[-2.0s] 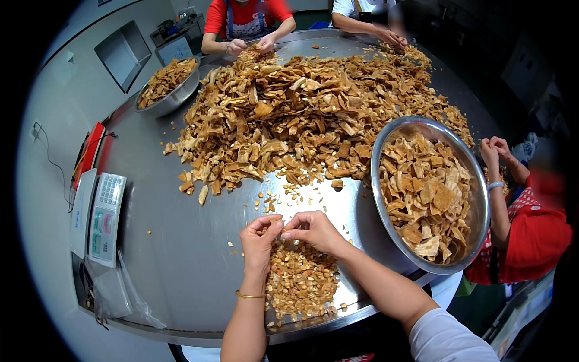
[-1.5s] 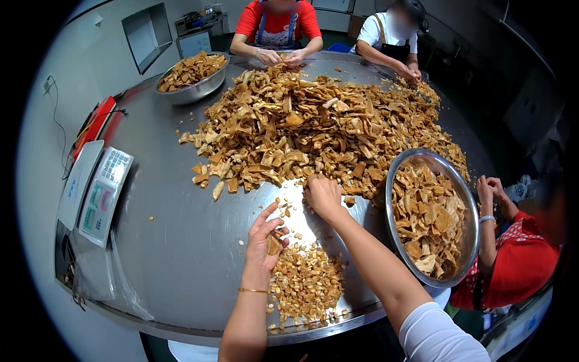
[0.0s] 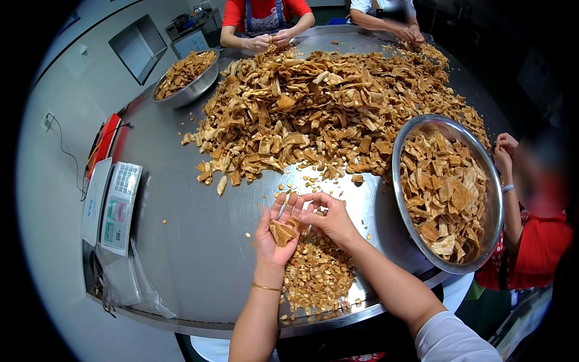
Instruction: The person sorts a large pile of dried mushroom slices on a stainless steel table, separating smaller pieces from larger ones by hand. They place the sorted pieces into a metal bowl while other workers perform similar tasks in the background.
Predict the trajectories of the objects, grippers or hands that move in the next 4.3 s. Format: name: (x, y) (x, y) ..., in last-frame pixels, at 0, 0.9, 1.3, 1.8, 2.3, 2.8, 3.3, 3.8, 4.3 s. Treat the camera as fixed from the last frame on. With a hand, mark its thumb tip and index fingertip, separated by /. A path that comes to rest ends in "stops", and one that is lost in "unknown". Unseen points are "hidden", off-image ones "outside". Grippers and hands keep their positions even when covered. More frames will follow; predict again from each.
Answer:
brown dried mushroom slice: (281, 234) (293, 227) (301, 229) hidden hidden hidden hidden hidden hidden
left hand: (262, 206)/(282, 196) (271, 208)/(284, 193) (289, 212)/(285, 204) (267, 204)/(285, 202) (267, 206)/(280, 203) (286, 207)/(285, 200) (302, 217)/(301, 210) (305, 219)/(299, 208) (306, 218)/(303, 212)
right hand: (302, 212)/(303, 202) (287, 235)/(285, 216) (300, 216)/(291, 218) (444, 158)/(432, 147) (447, 187)/(445, 174) (441, 147)/(431, 135) (356, 148)/(375, 138) (344, 163)/(339, 150) (342, 192)/(343, 180)

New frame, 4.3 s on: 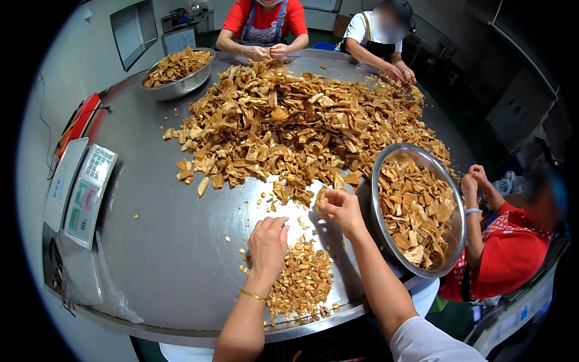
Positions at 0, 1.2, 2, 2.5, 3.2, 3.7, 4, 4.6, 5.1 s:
pale dried mushroom slice: (321, 201) (312, 195) (286, 223) (281, 214) (295, 223) (305, 228) (311, 232) hidden hidden
small dried mushroom piece: hidden hidden hidden hidden (303, 201) (293, 223) (291, 220) (290, 220) (283, 228)
left hand: (288, 226)/(285, 219) (285, 220)/(283, 216) (277, 221)/(276, 214) (270, 218)/(269, 215) (281, 217)/(283, 215) (289, 221)/(288, 215) (289, 226)/(287, 217) (287, 225)/(279, 217) (279, 220)/(281, 217)
right hand: (321, 205)/(322, 194) (317, 198)/(318, 196) (293, 216)/(292, 215) (304, 207)/(290, 205) (303, 201)/(313, 197) (298, 221)/(293, 223) (298, 218)/(296, 214) (294, 223)/(290, 220) (291, 227)/(288, 223)

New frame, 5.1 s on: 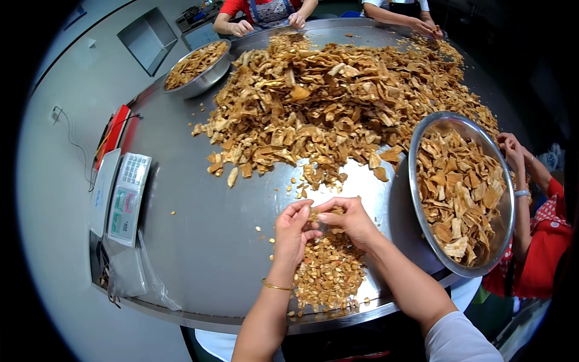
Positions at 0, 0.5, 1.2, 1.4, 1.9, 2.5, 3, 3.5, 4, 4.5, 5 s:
pale dried mushroom slice: hidden hidden (347, 201) (347, 206) (336, 222) (351, 211) (363, 202) (375, 194) (350, 211) (360, 197) hidden
small pale mushroom piece: hidden hidden (306, 170) (304, 185) (318, 210) (317, 206) (352, 185) (372, 182) hidden hidden hidden
small tan mushroom piece: hidden hidden hidden hidden hidden hidden hidden hidden hidden (316, 179) (323, 200)
left hand: (308, 207)/(312, 203) (323, 220)/(316, 204) (298, 178)/(306, 167) (299, 182)/(298, 174) (311, 209)/(313, 205) (316, 208)/(314, 206) (310, 212)/(311, 208) (315, 194)/(309, 190) (319, 191)/(318, 191) (311, 175)/(309, 170) (320, 206)/(314, 195)
right hand: (321, 215)/(318, 211) (322, 203)/(324, 209) (349, 180)/(345, 179) (345, 182)/(340, 182) (323, 203)/(324, 209) (324, 205)/(322, 208) (363, 175)/(357, 179) (377, 168)/(370, 167) (336, 191)/(335, 187) (361, 178)/(365, 172) (329, 196)/(327, 193)

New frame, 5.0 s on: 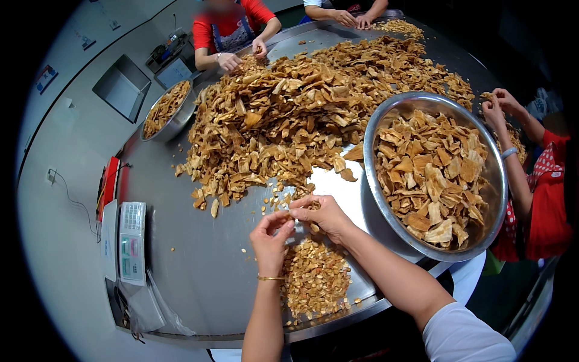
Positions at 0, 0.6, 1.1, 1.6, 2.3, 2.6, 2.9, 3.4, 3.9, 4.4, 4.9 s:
small tan mushroom piece: (291, 215) (291, 224) (282, 219) (289, 222) (287, 229) (436, 164) hidden hidden hidden hidden hidden
tan dried mushroom slice: hidden hidden hidden hidden hidden hidden hidden (344, 160) (285, 217) (271, 232) (280, 251)
left hand: (291, 221)/(284, 212) (289, 226)/(283, 220) (278, 222)/(273, 216) (284, 223)/(287, 221) (273, 224)/(282, 221) (283, 224)/(284, 220) (342, 238)/(330, 212) (313, 226)/(309, 223) (281, 220)/(278, 212) (257, 225)/(269, 217) (282, 224)/(283, 222)
right hand: (294, 210)/(294, 208) (293, 218)/(295, 220) (297, 211)/(295, 209) (290, 223)/(295, 220) (287, 235)/(302, 232) (421, 175)/(430, 163) (449, 139)/(438, 123) (349, 170)/(342, 159) (298, 220)/(298, 209) (306, 203)/(298, 195) (302, 233)/(280, 196)

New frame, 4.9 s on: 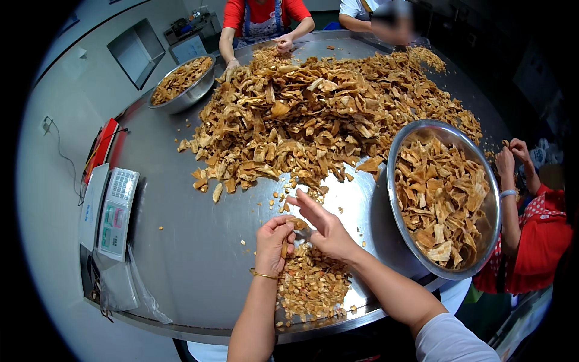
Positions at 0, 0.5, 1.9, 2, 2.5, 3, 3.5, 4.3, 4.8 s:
golden dried mushroom piece: hidden hidden (304, 215) (306, 217) (295, 213) (276, 218) (277, 230) hidden hidden
left hand: (292, 221)/(292, 219) (297, 223)/(295, 217) (297, 218)/(297, 216) (301, 222)/(301, 221) (293, 218)/(293, 218) (263, 213)/(273, 215) (272, 211)/(277, 210) (311, 231)/(305, 230) (307, 225)/(306, 229)
right hand: (311, 233)/(299, 192) (305, 215)/(308, 215) (312, 209)/(313, 206) (311, 213)/(311, 212) (305, 218)/(308, 212) (318, 229)/(321, 226) (334, 169)/(338, 165) (312, 225)/(310, 226) (317, 217)/(314, 218)

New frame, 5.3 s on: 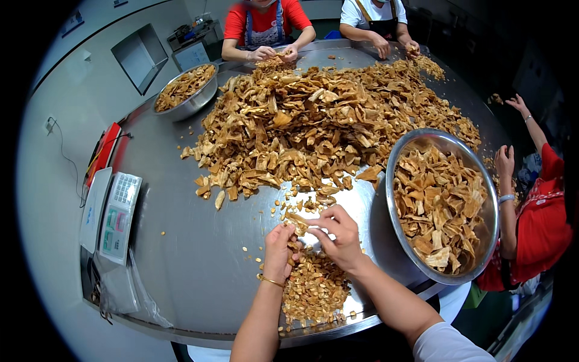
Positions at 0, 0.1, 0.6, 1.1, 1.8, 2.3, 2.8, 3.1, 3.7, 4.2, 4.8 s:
tan dried mushroom slice: hidden hidden (289, 247) (419, 218) hidden hidden hidden hidden hidden hidden hidden
pale ridged mushroom slice: (297, 222) (295, 224) (295, 226) (434, 185) hidden hidden hidden hidden hidden hidden hidden
long dried mushroom slice: hidden hidden hidden hidden hidden hidden hidden (329, 162) (309, 227) (292, 238) (295, 233)
left hand: (293, 225)/(294, 228) (291, 225)/(295, 226) (286, 228)/(292, 225) (423, 189)/(424, 193) (299, 245)/(296, 243) (311, 239)/(305, 240) (317, 237)/(310, 240) (319, 237)/(311, 240) (303, 235)/(299, 215) (277, 227)/(285, 227) (288, 229)/(288, 232)
right hand: (311, 229)/(310, 217) (305, 234)/(305, 221) (326, 206)/(321, 212) (296, 228)/(287, 225) (339, 195)/(330, 177) (338, 193)/(336, 186) (359, 150)/(348, 153) (324, 159)/(339, 160) (310, 234)/(308, 217) (299, 245)/(294, 230) (301, 231)/(304, 231)

